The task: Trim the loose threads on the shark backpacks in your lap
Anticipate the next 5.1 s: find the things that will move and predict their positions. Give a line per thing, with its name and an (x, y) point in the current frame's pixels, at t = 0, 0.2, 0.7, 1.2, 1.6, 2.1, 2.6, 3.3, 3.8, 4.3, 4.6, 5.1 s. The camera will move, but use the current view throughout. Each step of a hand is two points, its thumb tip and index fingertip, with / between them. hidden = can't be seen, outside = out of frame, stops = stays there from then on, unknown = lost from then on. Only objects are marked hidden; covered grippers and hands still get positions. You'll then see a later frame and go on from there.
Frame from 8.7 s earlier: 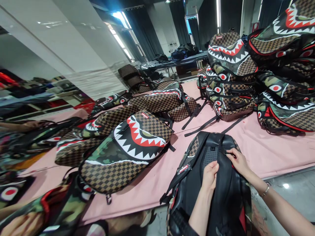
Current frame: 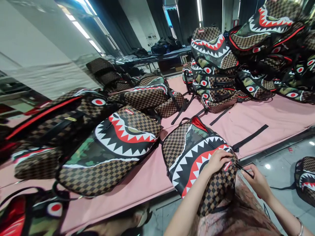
thread snips with red handle: (245, 171) (243, 169) (245, 163) (246, 165) (243, 161) (238, 155) (234, 158) (230, 161) (230, 165) (232, 175) (232, 174) (245, 152)
left hand: (230, 160)/(233, 158) (232, 159)/(233, 161) (222, 150)/(224, 151) (230, 158)/(232, 159) (224, 155)/(225, 158) (222, 168)/(222, 174) (222, 170)/(223, 173) (222, 170)/(223, 173) (221, 169)/(223, 173) (221, 170)/(223, 173) (220, 171)/(223, 174) (231, 188)/(233, 189)
right hand: (242, 171)/(244, 171) (240, 170)/(243, 170) (240, 164)/(242, 164) (243, 167)/(244, 165) (240, 163)/(240, 162) (239, 155)/(236, 154) (234, 157)/(233, 157) (231, 160)/(232, 160) (233, 167)/(231, 165) (233, 179)/(233, 174) (230, 177)/(232, 175) (237, 156)/(240, 156)

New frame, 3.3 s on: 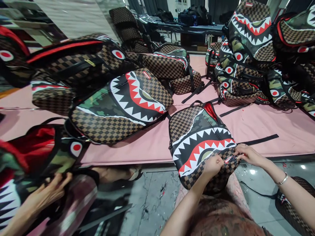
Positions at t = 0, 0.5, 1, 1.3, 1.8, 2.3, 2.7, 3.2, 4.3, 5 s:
checkered camo shark backpack: (203, 148) (202, 148) (202, 148) (202, 149) (202, 148) (202, 148) (203, 148) (203, 148) (201, 151) (209, 140)
thread snips with red handle: (234, 157) (232, 160) (232, 170) (232, 169) (253, 154) (251, 150) (250, 148) (247, 148) (238, 155) (278, 156)
left hand: (222, 162)/(222, 165) (222, 162)/(222, 165) (221, 162)/(222, 165) (221, 162)/(222, 166) (231, 182)/(231, 183) (224, 176)/(225, 180) (222, 174)/(223, 178) (222, 173)/(222, 177) (225, 178)/(220, 165) (186, 148)/(186, 141)
right hand: (236, 157)/(236, 156) (235, 163)/(234, 161) (232, 174)/(232, 170) (230, 171)/(231, 170) (244, 154)/(245, 155) (242, 153)/(242, 153) (242, 152)/(243, 152) (239, 154)/(239, 153) (232, 159)/(234, 158) (280, 157)/(273, 156)

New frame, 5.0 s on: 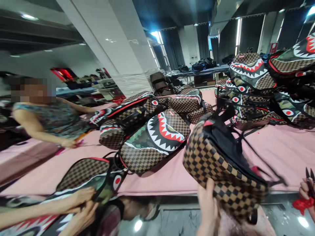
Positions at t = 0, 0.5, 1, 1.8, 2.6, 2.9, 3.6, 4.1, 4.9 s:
checkered camo shark backpack: (226, 164) (247, 171) stops
thread snips with red handle: (310, 184) (260, 198) (240, 194) (231, 196) (232, 179) (227, 168) (230, 177) (226, 178) (226, 179)
left hand: (207, 173)/(206, 166) (206, 200)/(205, 195) (219, 194)/(217, 185) (216, 186)/(217, 189) (206, 183)/(213, 190) (228, 186)/(212, 171) (215, 180)/(217, 180) (216, 183)/(218, 182) (219, 184)/(219, 183)
right hand: (312, 184)/(305, 183) (253, 193)/(252, 188) (238, 195)/(237, 194) (230, 196)/(228, 194) (231, 179)/(230, 181) (220, 170)/(222, 171) (230, 179)/(227, 175) (228, 179)/(225, 176) (225, 181)/(223, 179)

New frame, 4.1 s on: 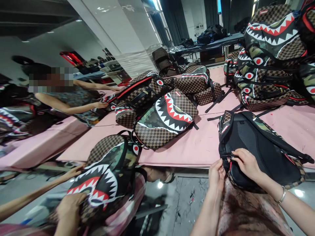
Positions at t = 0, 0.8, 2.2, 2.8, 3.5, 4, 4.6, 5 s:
thread snips with red handle: (233, 156) (234, 157) (233, 159) (249, 163) (238, 159) (236, 157) (233, 162) (247, 163)
right hand: (235, 157)/(233, 155) (232, 158)/(231, 157) (233, 159)/(228, 157) (243, 159)/(243, 158) (233, 157)/(233, 160) (233, 157)/(232, 158) (238, 164)/(237, 164) (242, 161)/(240, 157)

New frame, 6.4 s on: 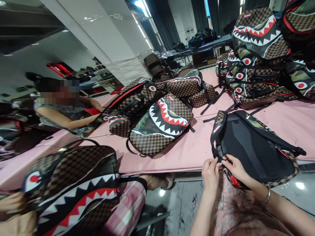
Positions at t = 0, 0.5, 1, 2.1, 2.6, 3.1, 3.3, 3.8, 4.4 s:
checkered camo shark backpack: (253, 149) (253, 149) (253, 148) (252, 146) (252, 146) (253, 146) (252, 146) (251, 148) (246, 148)
thread snips with red handle: (228, 161) (234, 163) (235, 159) (240, 161) (239, 162) (242, 160) (235, 160) (229, 159) (237, 164)
left hand: (219, 164)/(219, 158) (220, 159)/(220, 166) (224, 162)/(223, 166) (228, 163)/(228, 162) (228, 164)/(229, 161) (227, 162)/(228, 162) (228, 161)/(228, 164) (223, 162)/(220, 169) (218, 160)/(218, 166)
right hand: (223, 161)/(222, 161) (228, 162)/(228, 164) (229, 161)/(229, 159) (239, 158)/(237, 156) (238, 163)/(237, 164) (236, 161)/(235, 156) (231, 162)/(231, 159) (224, 157)/(225, 160) (234, 162)/(232, 159)

